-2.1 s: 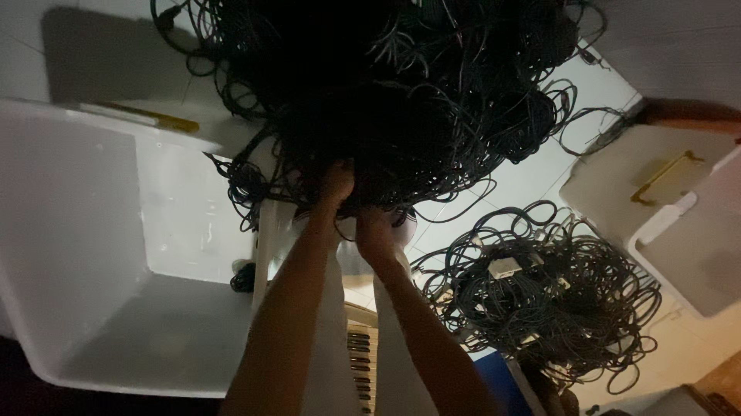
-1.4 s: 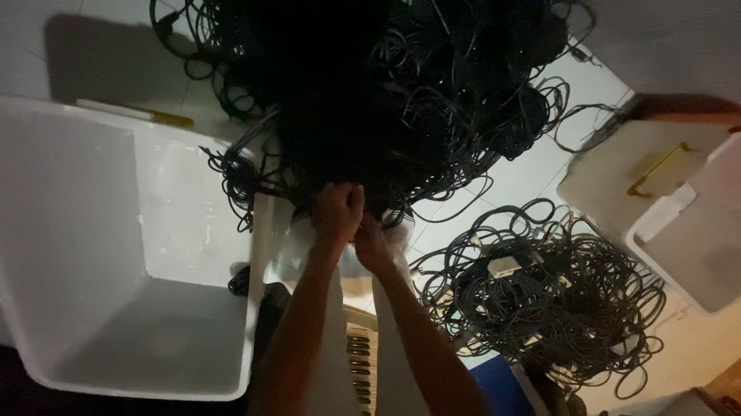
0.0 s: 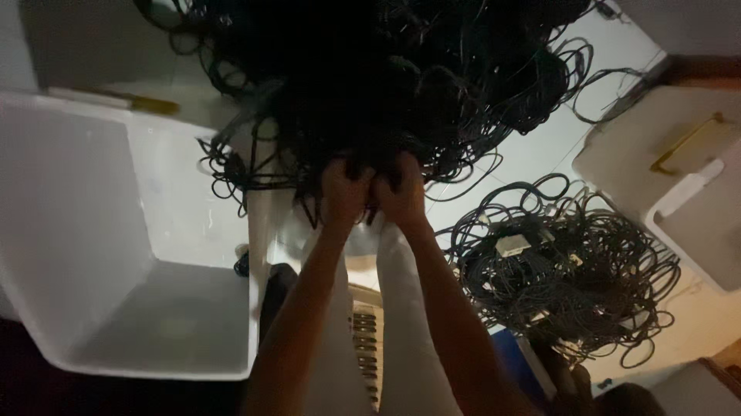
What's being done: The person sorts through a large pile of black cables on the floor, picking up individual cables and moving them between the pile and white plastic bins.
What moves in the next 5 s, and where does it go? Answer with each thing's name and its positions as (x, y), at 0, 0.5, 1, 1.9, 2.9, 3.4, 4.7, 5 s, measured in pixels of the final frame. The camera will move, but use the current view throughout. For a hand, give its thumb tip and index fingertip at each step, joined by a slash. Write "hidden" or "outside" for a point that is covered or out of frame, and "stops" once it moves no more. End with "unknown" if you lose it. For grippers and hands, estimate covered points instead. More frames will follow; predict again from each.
black audio cable with metal connector: (373, 179) (383, 179) (403, 172) (372, 198) (396, 185) (412, 298) outside outside
left hand: (375, 166)/(361, 170) (352, 150)/(348, 137) (328, 151)/(327, 151) (336, 167)/(332, 171) (382, 208)/(386, 202) (420, 297)/(428, 283) (427, 299)/(424, 264) (395, 316)/(394, 272)
right hand: (384, 178)/(391, 163) (392, 161)/(403, 141) (416, 145)/(420, 140) (381, 192)/(382, 174) (392, 197)/(386, 190) (396, 326)/(386, 321) outside unknown

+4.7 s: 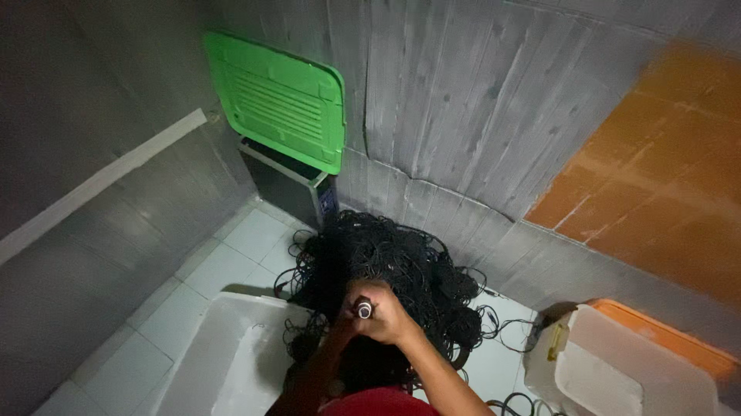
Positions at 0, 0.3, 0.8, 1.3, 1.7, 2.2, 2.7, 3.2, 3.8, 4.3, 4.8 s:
black audio cable with metal connector: (364, 310) (373, 273) (373, 297) (370, 301) (393, 274) (389, 320) (388, 288) (393, 271) (386, 314) (381, 303) (395, 285)
left hand: (374, 295)/(375, 290) (364, 295)/(365, 290) (365, 295)/(367, 300) (370, 272)/(370, 277) (374, 323)/(373, 320) (383, 307)/(383, 298) (379, 299)/(382, 303) (384, 324)/(381, 323) (384, 283)/(378, 293) (376, 310)/(378, 314) (388, 346)/(379, 344)
right hand: (354, 324)/(359, 310) (369, 279)/(374, 268) (376, 278)/(376, 289) (368, 322)/(366, 323) (383, 269)/(380, 274) (394, 308)/(383, 333) (391, 294)/(380, 294) (388, 279)/(383, 275) (383, 309)/(378, 319) (380, 310)/(372, 309) (390, 287)/(384, 284)

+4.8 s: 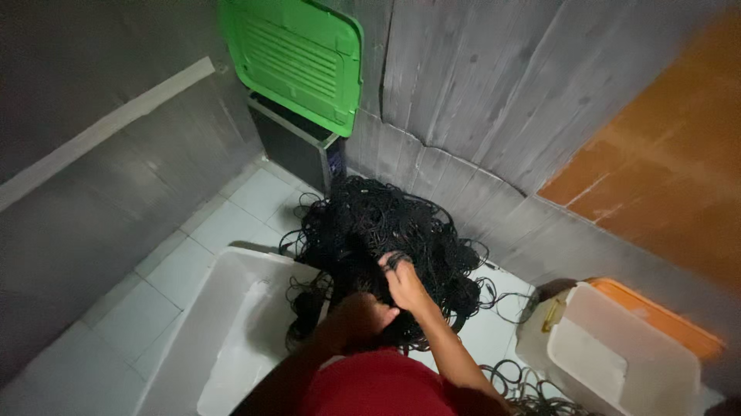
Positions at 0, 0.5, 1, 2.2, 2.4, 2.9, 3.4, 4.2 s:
black audio cable with metal connector: (395, 262) (389, 305) (387, 289) (391, 309) (384, 307) (407, 258) (403, 347) (391, 367)
left hand: (386, 323)/(378, 320) (381, 276)/(373, 284) (378, 291)/(382, 293) (386, 290)/(388, 280) (377, 284)/(379, 278) (389, 304)/(389, 299) (394, 330)/(394, 326) (391, 355)/(391, 358)
right hand: (390, 264)/(384, 261) (380, 286)/(377, 308) (387, 283)/(392, 301) (391, 280)/(384, 281) (385, 280)/(373, 279) (401, 255)/(392, 268) (390, 317)/(390, 312) (378, 325)/(368, 346)

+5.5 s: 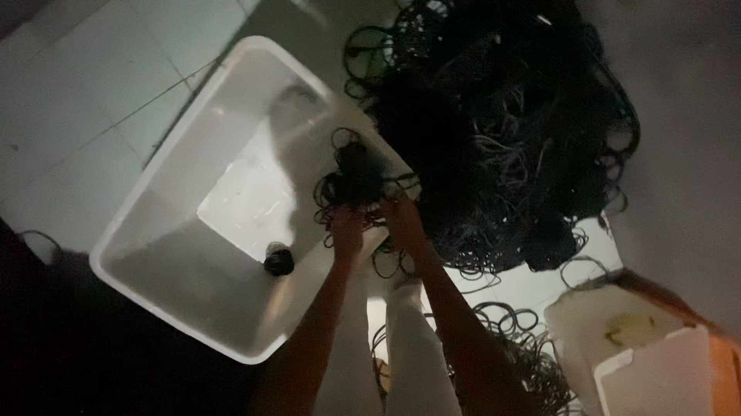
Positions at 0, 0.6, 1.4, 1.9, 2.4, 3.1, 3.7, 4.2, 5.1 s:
black audio cable with metal connector: (361, 192) (352, 181) (397, 197) stops
left hand: (365, 207)/(362, 209) (364, 201)/(368, 203) (451, 236)/(449, 221) (457, 244)/(456, 241) (441, 260)/(437, 241) (460, 286)/(455, 268) (446, 234)/(432, 219) (441, 239)/(424, 224) (457, 244)/(453, 240)
right hand: (386, 206)/(389, 198) (370, 208)/(371, 198) (446, 239)/(461, 223) (445, 246)/(453, 236) (462, 245)/(455, 243) (457, 256)/(457, 254) (466, 285)/(464, 278) (455, 275)/(453, 270) (473, 276)/(475, 266)

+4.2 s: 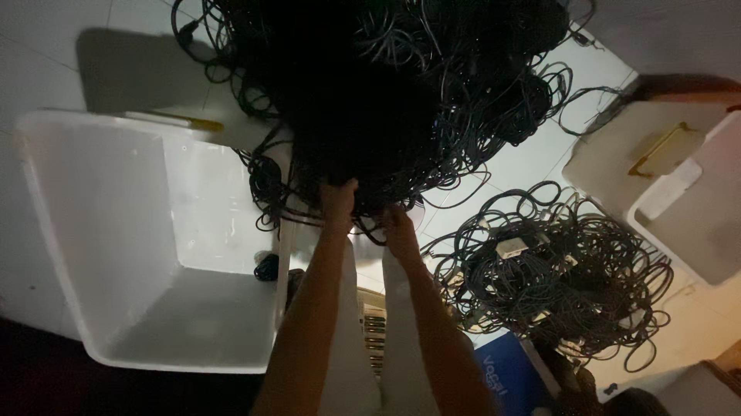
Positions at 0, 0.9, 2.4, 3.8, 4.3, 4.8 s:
left hand: (356, 183)/(339, 174) (354, 189)/(351, 184) (408, 178)/(406, 151) (381, 162)/(354, 138) (370, 162)/(361, 153) (333, 165)/(327, 164)
right hand: (385, 213)/(385, 206) (391, 209)/(394, 195) (404, 157)/(386, 151) (386, 190)/(385, 180) (400, 142)/(400, 134) (425, 148)/(423, 152)

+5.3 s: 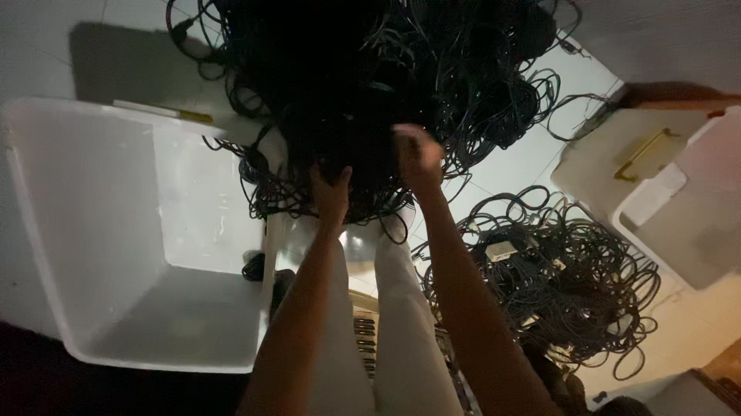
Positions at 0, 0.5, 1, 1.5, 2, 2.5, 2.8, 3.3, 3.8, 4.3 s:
black cable with silver jack plug: (405, 134) (385, 168) (403, 194) (411, 181) (418, 192) (428, 207) (393, 225) (384, 237) (373, 221) (401, 231)
left hand: (350, 167)/(314, 158) (344, 174)/(320, 162) (381, 189)/(366, 171) (371, 189)/(359, 172) (348, 185)/(345, 185) (355, 192)/(326, 172) (392, 212)/(380, 184) (402, 217)/(386, 196) (404, 176)/(370, 163) (405, 181)/(380, 157)
right hand: (400, 132)/(399, 128) (388, 156)/(386, 164) (431, 216)/(422, 217) (423, 196)/(415, 195) (432, 197)/(420, 203) (440, 214)/(430, 221) (391, 243)/(386, 252) (366, 275)/(367, 275) (376, 316)/(361, 308) (390, 305)/(391, 305)

